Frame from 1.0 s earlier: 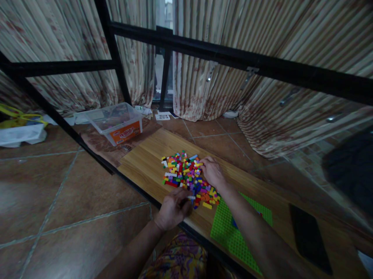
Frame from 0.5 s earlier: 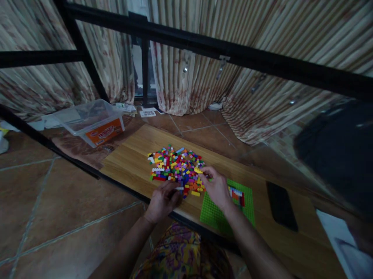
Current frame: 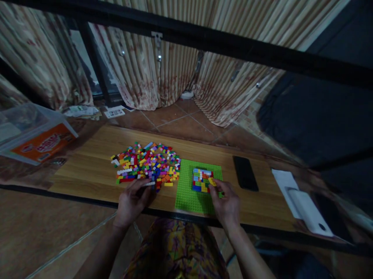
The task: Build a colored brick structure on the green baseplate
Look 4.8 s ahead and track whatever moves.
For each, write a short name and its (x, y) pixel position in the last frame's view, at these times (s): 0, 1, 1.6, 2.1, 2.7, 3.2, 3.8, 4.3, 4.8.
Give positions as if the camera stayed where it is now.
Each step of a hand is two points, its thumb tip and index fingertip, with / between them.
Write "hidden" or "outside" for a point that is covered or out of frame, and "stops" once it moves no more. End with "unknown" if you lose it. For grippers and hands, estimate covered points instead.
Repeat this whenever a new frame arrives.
long white brick: (150, 184) (150, 183) (150, 183) (151, 183) (148, 183) (158, 191) (186, 199) (209, 180) (207, 182)
left hand: (151, 188)/(151, 182) (150, 187)/(150, 182) (150, 187)/(151, 182) (151, 187)/(151, 181) (149, 188)/(151, 182) (155, 195)/(160, 186) (183, 203)/(189, 195) (148, 196)/(147, 185) (147, 194)/(146, 185)
right hand: (212, 187)/(212, 181) (209, 182)/(210, 175) (219, 176)/(217, 172) (212, 174)/(213, 172) (212, 174)/(211, 172) (194, 200)/(191, 189) (194, 205)/(189, 202) (211, 185)/(211, 190) (207, 185)/(208, 193)

